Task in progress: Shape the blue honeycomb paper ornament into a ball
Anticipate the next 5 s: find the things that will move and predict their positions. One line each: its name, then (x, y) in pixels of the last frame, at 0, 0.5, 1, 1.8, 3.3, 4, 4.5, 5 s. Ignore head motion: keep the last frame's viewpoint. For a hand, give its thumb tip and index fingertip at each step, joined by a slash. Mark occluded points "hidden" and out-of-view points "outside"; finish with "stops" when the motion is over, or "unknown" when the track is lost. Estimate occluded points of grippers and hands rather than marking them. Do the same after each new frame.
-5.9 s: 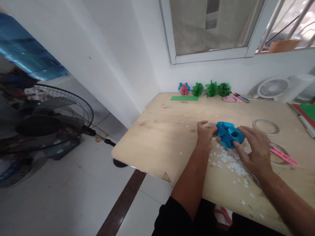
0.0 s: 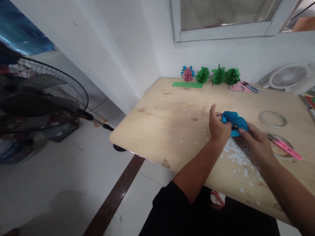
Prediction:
blue honeycomb paper ornament: (234, 123) (234, 123) (233, 124) (234, 124) (239, 119) (240, 118) (240, 117) (237, 120)
left hand: (229, 125)/(214, 105) (229, 126)/(214, 105) (228, 125)/(214, 105) (226, 119)/(216, 108) (238, 124)/(224, 101) (234, 128)/(233, 100) (233, 126)/(231, 100) (231, 125)/(220, 103)

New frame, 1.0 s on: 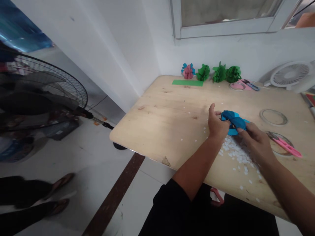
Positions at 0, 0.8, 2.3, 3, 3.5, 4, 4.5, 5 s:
blue honeycomb paper ornament: (234, 122) (235, 122) (239, 117) (241, 116) (240, 116) (238, 118) (238, 118) (242, 117)
left hand: (228, 124)/(214, 103) (227, 117)/(216, 106) (239, 122)/(224, 99) (234, 126)/(234, 98) (233, 124)/(232, 98) (232, 123)/(220, 101) (233, 125)/(226, 101) (236, 126)/(237, 101)

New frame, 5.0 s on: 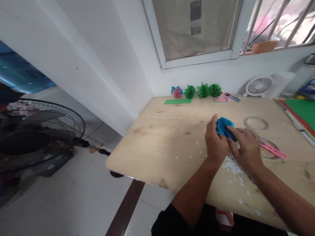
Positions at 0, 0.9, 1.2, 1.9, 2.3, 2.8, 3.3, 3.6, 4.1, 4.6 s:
blue honeycomb paper ornament: (225, 128) (227, 129) (229, 129) stops
left hand: (223, 137)/(218, 114) (221, 135)/(218, 114) (222, 136)/(220, 115) (225, 137)/(225, 115) (227, 138)/(228, 116) (225, 138)/(226, 116) (225, 137)/(224, 116) (225, 137)/(223, 115) (224, 137)/(221, 115) (224, 137)/(219, 114)
right hand: (229, 139)/(225, 127) (229, 138)/(227, 127) (229, 138)/(228, 126) (229, 138)/(229, 124) (229, 138)/(229, 124) (228, 139)/(228, 124) (228, 140)/(229, 123) (226, 142)/(230, 123) (227, 140)/(231, 123) (230, 138)/(235, 121)

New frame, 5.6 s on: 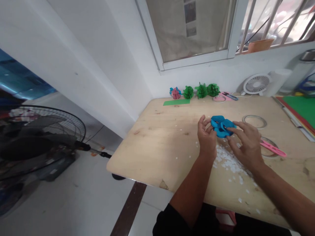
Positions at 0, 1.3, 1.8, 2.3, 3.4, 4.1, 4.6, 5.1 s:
blue honeycomb paper ornament: (223, 127) (230, 123) (232, 125) (236, 125) (236, 124) (227, 131) (225, 132) (224, 132)
left hand: (219, 131)/(204, 116) (232, 135)/(211, 119) (237, 136)/(218, 121) (239, 138)/(223, 122) (243, 148)/(227, 124) (225, 136)/(217, 120) (221, 136)/(215, 119) (220, 134)/(213, 119)
right hand: (227, 137)/(227, 131) (228, 135)/(241, 117) (231, 133)/(243, 118) (235, 131)/(244, 118) (239, 130)/(243, 121) (229, 132)/(231, 127) (228, 133)/(228, 128) (228, 132)/(229, 131)

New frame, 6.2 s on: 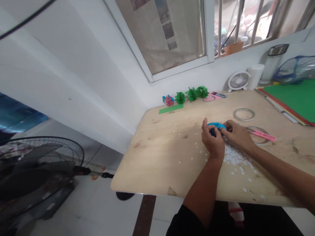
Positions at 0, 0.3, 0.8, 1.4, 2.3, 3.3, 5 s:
blue honeycomb paper ornament: (217, 128) (216, 128) (216, 129) (219, 128) (219, 128) (216, 130) (218, 121)
left hand: (214, 130)/(205, 118) (214, 130)/(205, 118) (215, 130)/(207, 119) (218, 130)/(214, 119) (223, 129)/(212, 118) (213, 129)/(208, 116) (234, 134)/(239, 120)
right hand: (220, 128)/(223, 130) (220, 129)/(224, 131) (221, 129)/(225, 132) (222, 130)/(227, 132) (225, 128)/(229, 134) (221, 134)/(227, 139) unknown

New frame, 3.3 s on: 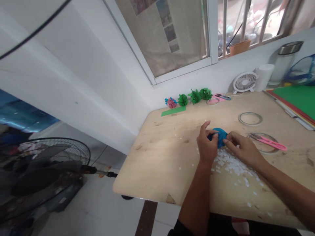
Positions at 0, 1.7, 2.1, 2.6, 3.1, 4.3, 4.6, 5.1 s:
blue honeycomb paper ornament: (219, 137) (220, 129) (230, 132) (231, 133) (220, 133) (224, 139) (236, 148) (243, 155)
left hand: (216, 136)/(210, 121) (237, 143)/(243, 129) (215, 136)/(199, 124) (235, 137)/(208, 124) (215, 136)/(196, 120) (214, 134)/(213, 121) (224, 142)/(226, 125) (231, 145)/(234, 131)

